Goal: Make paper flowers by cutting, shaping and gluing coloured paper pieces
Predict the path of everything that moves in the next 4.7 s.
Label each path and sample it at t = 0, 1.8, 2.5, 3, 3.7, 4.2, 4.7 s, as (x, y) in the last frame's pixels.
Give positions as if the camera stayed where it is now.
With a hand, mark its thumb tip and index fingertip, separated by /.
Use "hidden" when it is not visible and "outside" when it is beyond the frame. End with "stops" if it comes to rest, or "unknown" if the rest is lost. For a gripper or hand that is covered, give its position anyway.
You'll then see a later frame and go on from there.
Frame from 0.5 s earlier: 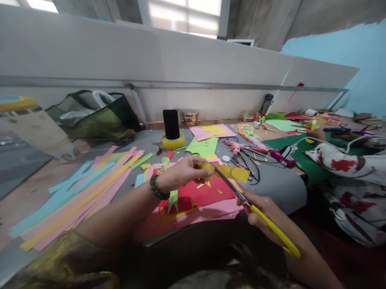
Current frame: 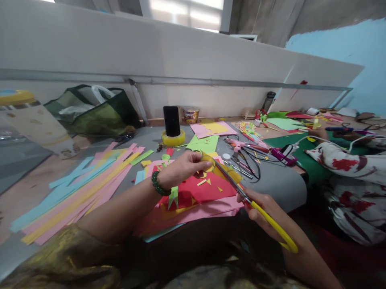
yellow paper circle: hidden (207, 159) (208, 165) (208, 167) (207, 165) stops
yellow paper piece with traced circles: (226, 172) (222, 194) stops
left hand: (217, 165)/(203, 171) (219, 165)/(208, 166) (218, 172)/(206, 178) (220, 173)/(206, 179) (220, 171)/(208, 175) (219, 175)/(207, 178) (216, 174)/(206, 179)
right hand: (249, 212)/(234, 207) (243, 203)/(229, 185) (242, 205)/(232, 203) (242, 210)/(233, 209) (246, 212)/(234, 206) (245, 217)/(233, 209) (242, 212)/(237, 208)

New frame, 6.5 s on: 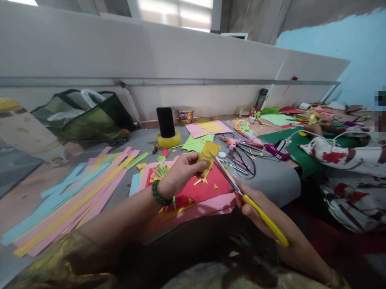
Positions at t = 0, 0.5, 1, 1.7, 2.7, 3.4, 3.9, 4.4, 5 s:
yellow-handled scissors: (245, 198) (244, 198) (246, 200) (249, 202) (249, 203) (252, 205) (248, 203) (248, 199) (244, 195)
yellow paper piece with traced circles: (209, 153) (210, 154) (211, 155) (214, 158) (215, 165) (217, 166) (217, 167) (216, 165) (211, 161)
left hand: (216, 163)/(203, 169) (216, 165)/(205, 171) (216, 167)/(206, 171) (214, 168)/(204, 173) (211, 168)/(204, 174) (213, 168)/(204, 174) (212, 170)/(206, 176) (213, 163)/(206, 167) (217, 168)/(207, 170)
right hand: (241, 204)/(227, 190) (239, 202)/(229, 201) (241, 208)/(227, 202) (245, 211)/(229, 199) (251, 220)/(229, 204) (248, 217)/(233, 210) (246, 215)/(230, 205) (244, 210)/(229, 202) (242, 201)/(229, 189)

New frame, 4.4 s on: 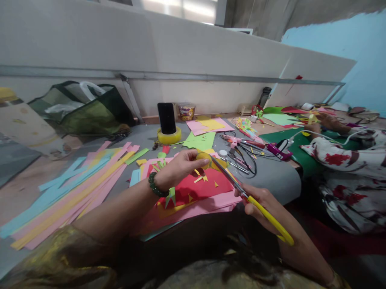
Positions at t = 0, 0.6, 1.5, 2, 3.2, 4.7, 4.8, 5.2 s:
yellow paper piece with traced circles: (218, 164) (213, 159) (206, 152) stops
yellow paper circle: (203, 157) (205, 159) (203, 170) (202, 170) (205, 162) (206, 164) (207, 165) (206, 169)
left hand: (215, 162)/(208, 165) (219, 166)/(209, 168) (212, 175)/(208, 180) (212, 176)/(208, 180) (218, 166)/(205, 169) (218, 168)/(206, 173) (217, 170)/(208, 175) (216, 174)/(208, 179)
right hand: (246, 210)/(230, 201) (244, 201)/(230, 188) (239, 212)/(232, 208) (237, 214)/(232, 212) (252, 209)/(235, 203) (250, 214)/(230, 204) (249, 214)/(232, 204) (243, 215)/(232, 206)

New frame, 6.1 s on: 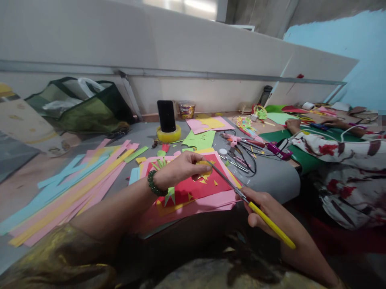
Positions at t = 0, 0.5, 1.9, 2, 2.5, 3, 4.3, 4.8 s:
yellow-handled scissors: (251, 205) (252, 205) (254, 205) (254, 205) (253, 206) (253, 208) (265, 196) (252, 200)
yellow paper piece with traced circles: (206, 151) (206, 151) (206, 151) (206, 151) (206, 151) (206, 151) (209, 144) (207, 159)
left hand: (215, 171)/(203, 177) (218, 171)/(202, 174) (222, 178)/(209, 182) (220, 177)/(208, 183) (221, 168)/(204, 178) (220, 174)/(204, 181) (212, 146)/(206, 149) (220, 164)/(202, 172)
right hand: (251, 224)/(232, 208) (250, 218)/(233, 206) (252, 217)/(236, 209) (252, 214)/(239, 209) (256, 222)/(237, 210) (250, 221)/(240, 213) (265, 208)/(255, 186) (252, 210)/(232, 198)

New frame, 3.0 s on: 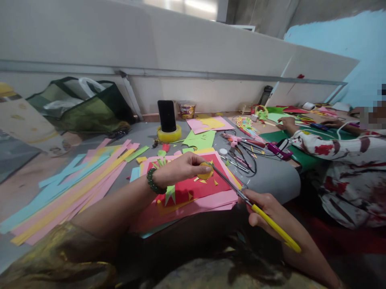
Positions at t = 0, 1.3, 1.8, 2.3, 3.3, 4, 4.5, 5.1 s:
yellow-handled scissors: (253, 207) (265, 196) (252, 199) (251, 202) (253, 205) (254, 204) (253, 208) (255, 208)
yellow paper piece with traced circles: (206, 151) (209, 144) (207, 158) (207, 160) (210, 164) (207, 161) (208, 167) (208, 166)
left hand: (221, 173)/(204, 180) (213, 146)/(207, 149) (221, 164)/(203, 171) (219, 161)/(207, 172) (222, 170)/(212, 175) (221, 166)/(206, 173) (218, 175)/(208, 181) (220, 172)/(207, 177)
right hand: (250, 220)/(240, 213) (265, 208)/(255, 186) (252, 210)/(232, 198) (253, 216)/(231, 201) (251, 215)/(234, 209) (259, 222)/(230, 201) (251, 223)/(235, 210) (255, 223)/(238, 212)

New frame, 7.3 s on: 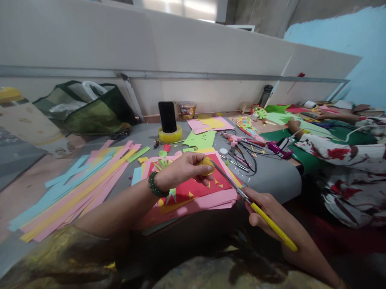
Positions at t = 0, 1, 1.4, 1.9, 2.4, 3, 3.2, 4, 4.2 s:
right hand: (251, 221)/(234, 206) (252, 221)/(243, 214) (255, 221)/(243, 214) (257, 223)/(238, 206) (255, 224)/(237, 205) (252, 221)/(243, 212) (256, 224)/(236, 204) (252, 218)/(243, 212) (251, 216)/(240, 210)

